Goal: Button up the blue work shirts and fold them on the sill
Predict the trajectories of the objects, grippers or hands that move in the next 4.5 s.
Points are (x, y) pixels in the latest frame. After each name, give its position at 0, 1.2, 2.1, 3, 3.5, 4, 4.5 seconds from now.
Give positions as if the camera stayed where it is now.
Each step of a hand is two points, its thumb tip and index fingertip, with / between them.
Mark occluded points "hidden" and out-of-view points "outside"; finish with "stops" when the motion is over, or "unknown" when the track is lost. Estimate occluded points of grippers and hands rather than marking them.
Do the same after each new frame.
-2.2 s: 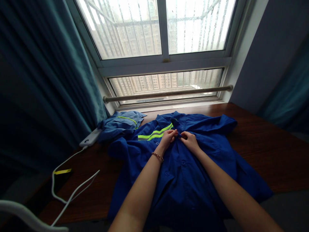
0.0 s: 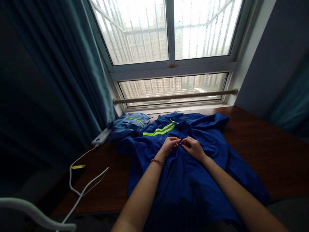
dark blue work shirt with neon stripes: (182, 161) (183, 162) (185, 160) (188, 159) (189, 160) (188, 151) (182, 149)
left hand: (181, 140)/(180, 141) (181, 143)/(183, 141) (183, 145)/(184, 142) (187, 150)/(187, 151) (190, 161)/(188, 160) (187, 147)/(186, 149) (183, 136)/(178, 141)
right hand: (183, 145)/(182, 143) (184, 146)/(185, 146) (184, 144)/(182, 144) (194, 135)/(190, 134) (193, 136)/(189, 135) (193, 136)/(190, 133) (185, 141)/(184, 138)

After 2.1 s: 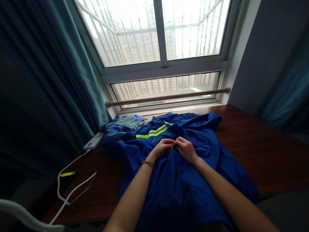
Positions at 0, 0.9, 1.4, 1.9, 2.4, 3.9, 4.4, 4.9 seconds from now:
dark blue work shirt with neon stripes: (177, 162) (180, 160) (181, 161) (180, 153) (175, 151) stops
left hand: (175, 146)/(176, 143) (178, 152)/(179, 152) (182, 163)/(180, 161) (179, 149)/(178, 150) (175, 137)/(171, 142) (178, 139)/(177, 143) (184, 139)/(183, 141) (180, 146)/(175, 146)
right hand: (177, 145)/(174, 146) (186, 136)/(182, 135) (185, 137)/(181, 136) (184, 137)/(181, 135) (178, 143)/(177, 139) (179, 142)/(180, 145) (188, 132)/(190, 133) (188, 131)/(190, 129)

